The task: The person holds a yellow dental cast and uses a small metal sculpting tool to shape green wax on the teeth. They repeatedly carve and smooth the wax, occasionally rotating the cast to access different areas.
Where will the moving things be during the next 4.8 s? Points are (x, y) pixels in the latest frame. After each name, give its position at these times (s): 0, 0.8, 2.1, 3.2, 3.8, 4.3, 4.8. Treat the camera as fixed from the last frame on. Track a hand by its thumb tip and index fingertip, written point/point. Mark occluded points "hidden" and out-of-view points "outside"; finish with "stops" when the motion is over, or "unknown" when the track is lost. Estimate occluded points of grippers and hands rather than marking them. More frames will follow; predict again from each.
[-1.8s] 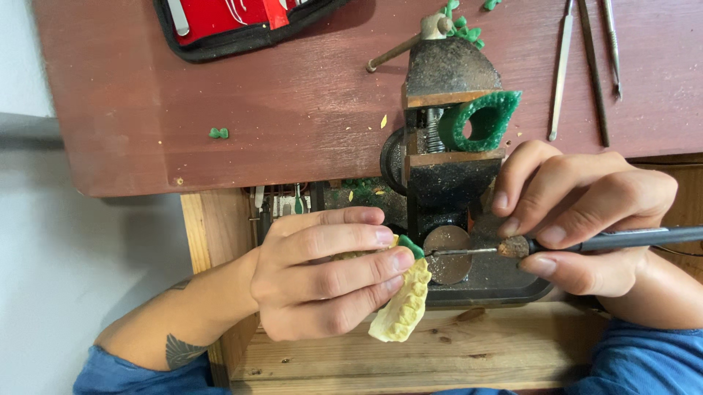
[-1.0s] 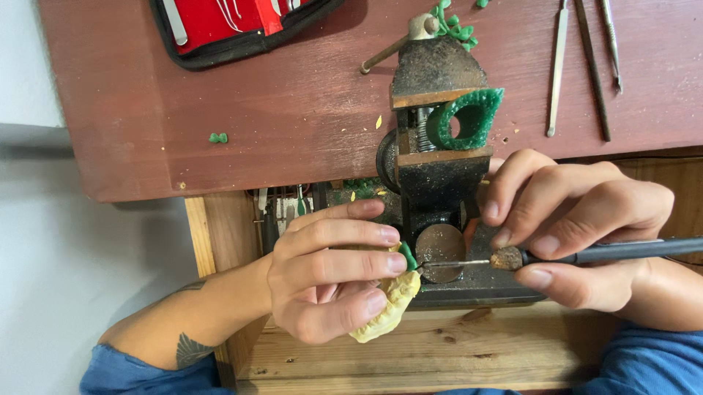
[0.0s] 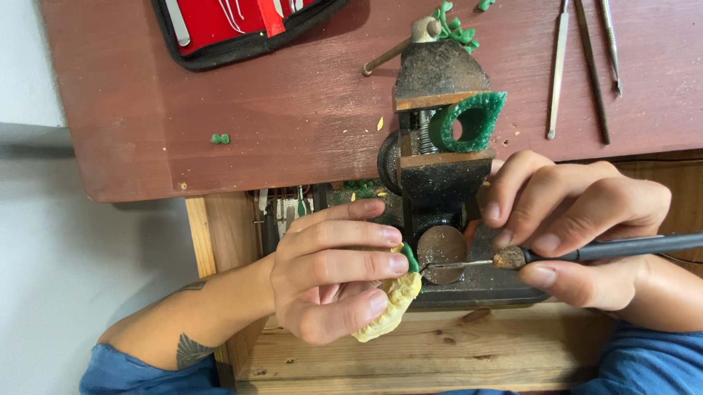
yellow dental cast with green wax: (397, 298) (382, 288) (366, 263) (364, 263) (364, 261) (364, 260) (380, 295)
wax sculpting pen with dark handle: (568, 253) (575, 245) (566, 249) (555, 251) (556, 248) (557, 246) (609, 196)
left hand: (384, 283)/(377, 303) (382, 282)/(370, 275) (384, 283)/(344, 254) (382, 274)/(345, 252) (385, 271)/(348, 252) (387, 273)/(346, 250) (364, 296)/(366, 319)
right hand: (534, 278)/(550, 251) (547, 268)/(558, 242) (536, 267)/(556, 241) (523, 267)/(540, 241) (521, 265)/(542, 242) (520, 261)/(539, 240) (594, 216)/(597, 186)

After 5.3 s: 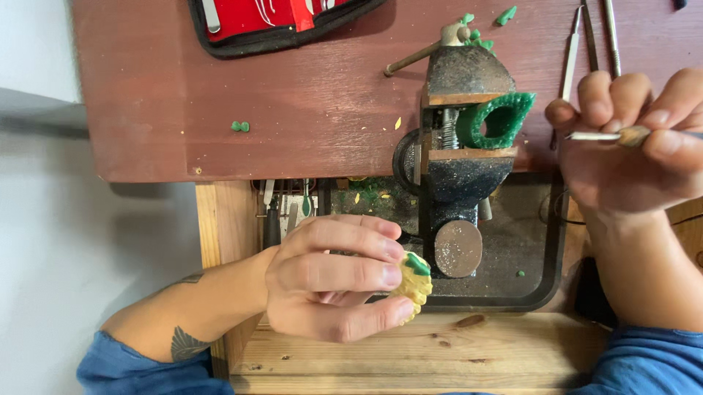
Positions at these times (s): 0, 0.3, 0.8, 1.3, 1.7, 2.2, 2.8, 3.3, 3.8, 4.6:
yellow dental cast with green wax: (413, 281) (412, 282) (365, 211) (366, 239) (369, 261) (369, 265) (344, 235) (336, 237) (349, 233) (402, 234)
wax sculpting pen with dark handle: (650, 136) (660, 124) (654, 124) (643, 126) (637, 128) (636, 127) (629, 127) (624, 127) (632, 127) (630, 138)
left hand: (411, 301)/(407, 309) (413, 298)/(407, 310) (381, 252)/(319, 155) (352, 252)/(328, 188) (344, 268)/(355, 205) (339, 269)/(357, 201) (338, 314)/(360, 191) (336, 298)/(355, 195) (348, 291)/(369, 195) (417, 296)/(394, 201)
right hand: (654, 141)/(656, 127) (665, 125)/(663, 114) (657, 126)/(659, 114) (656, 129)/(655, 117) (650, 130)/(652, 119) (650, 131)/(649, 119) (647, 129)/(646, 118) (654, 128)/(643, 123) (651, 133)/(649, 117) (601, 153)/(618, 126)

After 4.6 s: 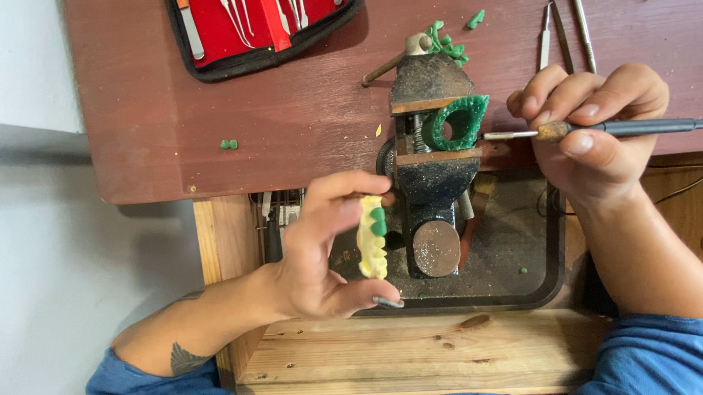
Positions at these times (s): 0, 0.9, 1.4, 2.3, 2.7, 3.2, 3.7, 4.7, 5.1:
yellow dental cast with green wax: (372, 237) (383, 239) (386, 241) (386, 239) (386, 238) (386, 238) (386, 239) (370, 236) (355, 231)
wax sculpting pen with dark handle: (599, 129) (595, 147) (542, 230) (530, 234) (531, 236) (532, 236) (532, 237) (538, 233) (539, 238)
left hand: (393, 296)/(359, 207) (406, 311)/(374, 222) (410, 308)/(379, 222) (411, 307)/(376, 218) (410, 306)/(375, 219) (411, 305)/(376, 218) (410, 308)/(375, 218) (373, 289)/(363, 213) (329, 255)/(354, 209)
right hand: (572, 146)/(587, 118) (592, 162)/(603, 132) (510, 247)/(531, 223) (499, 253)/(523, 229) (500, 254)/(524, 231) (499, 254)/(522, 231) (500, 254)/(522, 233) (516, 251)/(530, 222) (510, 260)/(525, 228)

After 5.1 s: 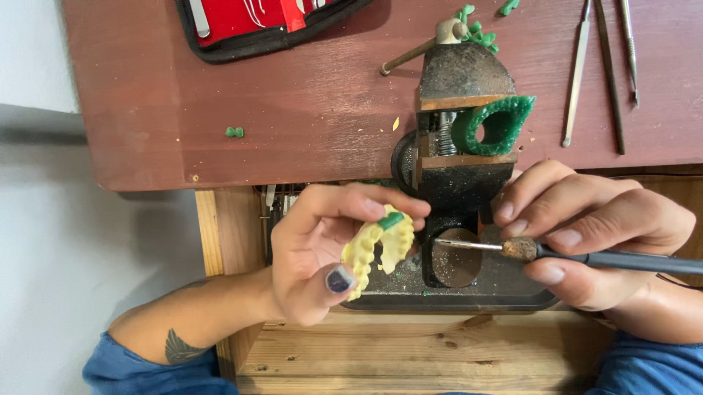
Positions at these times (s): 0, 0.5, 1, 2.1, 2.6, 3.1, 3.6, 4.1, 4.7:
wax sculpting pen with dark handle: (577, 257) (570, 263) (563, 265) (642, 137) (635, 143) stops
left hand: (348, 269)/(375, 216) (349, 276)/(381, 225) (352, 279)/(379, 225) (316, 270)/(392, 211) (338, 339)/(389, 201) (351, 363)/(386, 210) (346, 354)/(386, 210) (389, 282)/(398, 211) (400, 284)/(404, 213)
right hand: (540, 277)/(563, 246) (536, 283)/(556, 252) (526, 286)/(549, 254) (621, 146)/(640, 119) (610, 155)/(630, 128) stops

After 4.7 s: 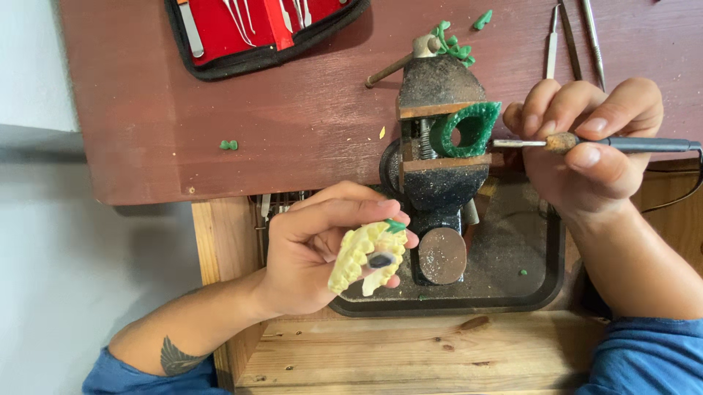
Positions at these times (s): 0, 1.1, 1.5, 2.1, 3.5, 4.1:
yellow dental cast with green wax: (366, 246) (388, 267) (378, 262) (367, 256) stops
wax sculpting pen with dark handle: (599, 144) (542, 248) (545, 246) (544, 259) (533, 261) (533, 261)
left hand: (390, 281)/(390, 213) (402, 286)/(405, 223) (392, 270)/(404, 219) (380, 259)/(395, 212) stops
right hand: (578, 157)/(596, 132) (508, 271)/(533, 242) (513, 264)/(537, 237) (512, 269)/(538, 250) (493, 266)/(526, 253) (496, 267)/(527, 249)

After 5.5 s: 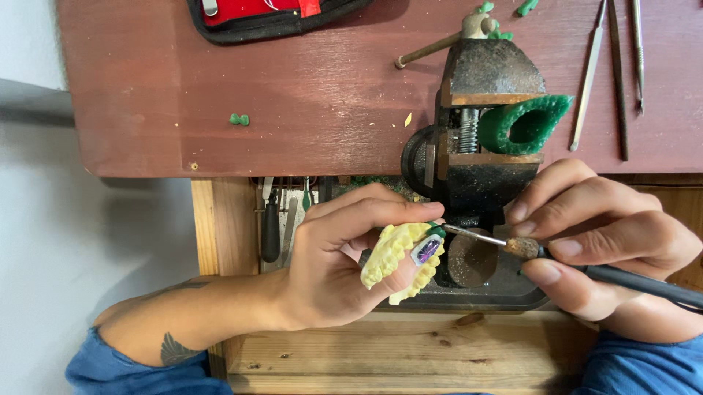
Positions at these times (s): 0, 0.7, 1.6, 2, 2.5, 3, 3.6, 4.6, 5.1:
yellow dental cast with green wax: (399, 256) (401, 268) (402, 261) (400, 266) (400, 267) (396, 276) (398, 281) (408, 280) (407, 281)
wax sculpting pen with dark handle: (577, 266) (627, 227) (647, 159) (647, 160) (648, 160) (648, 159) (619, 272) (587, 279) (586, 281)
left hand: (417, 259)/(430, 209) (417, 271)/(436, 228) (418, 252)/(421, 232) (415, 256)/(421, 234) (419, 256)/(427, 230) (414, 261)/(430, 243) (421, 254)/(435, 243) (420, 262)/(430, 249) (415, 266)/(430, 250)
right hand: (535, 269)/(570, 253) (624, 241)/(644, 214) (621, 168)/(646, 145) (625, 167)/(646, 145) (626, 168)/(648, 146) (624, 168)/(649, 145) (589, 294)/(612, 273) (544, 296)/(570, 275) (542, 296)/(571, 281)

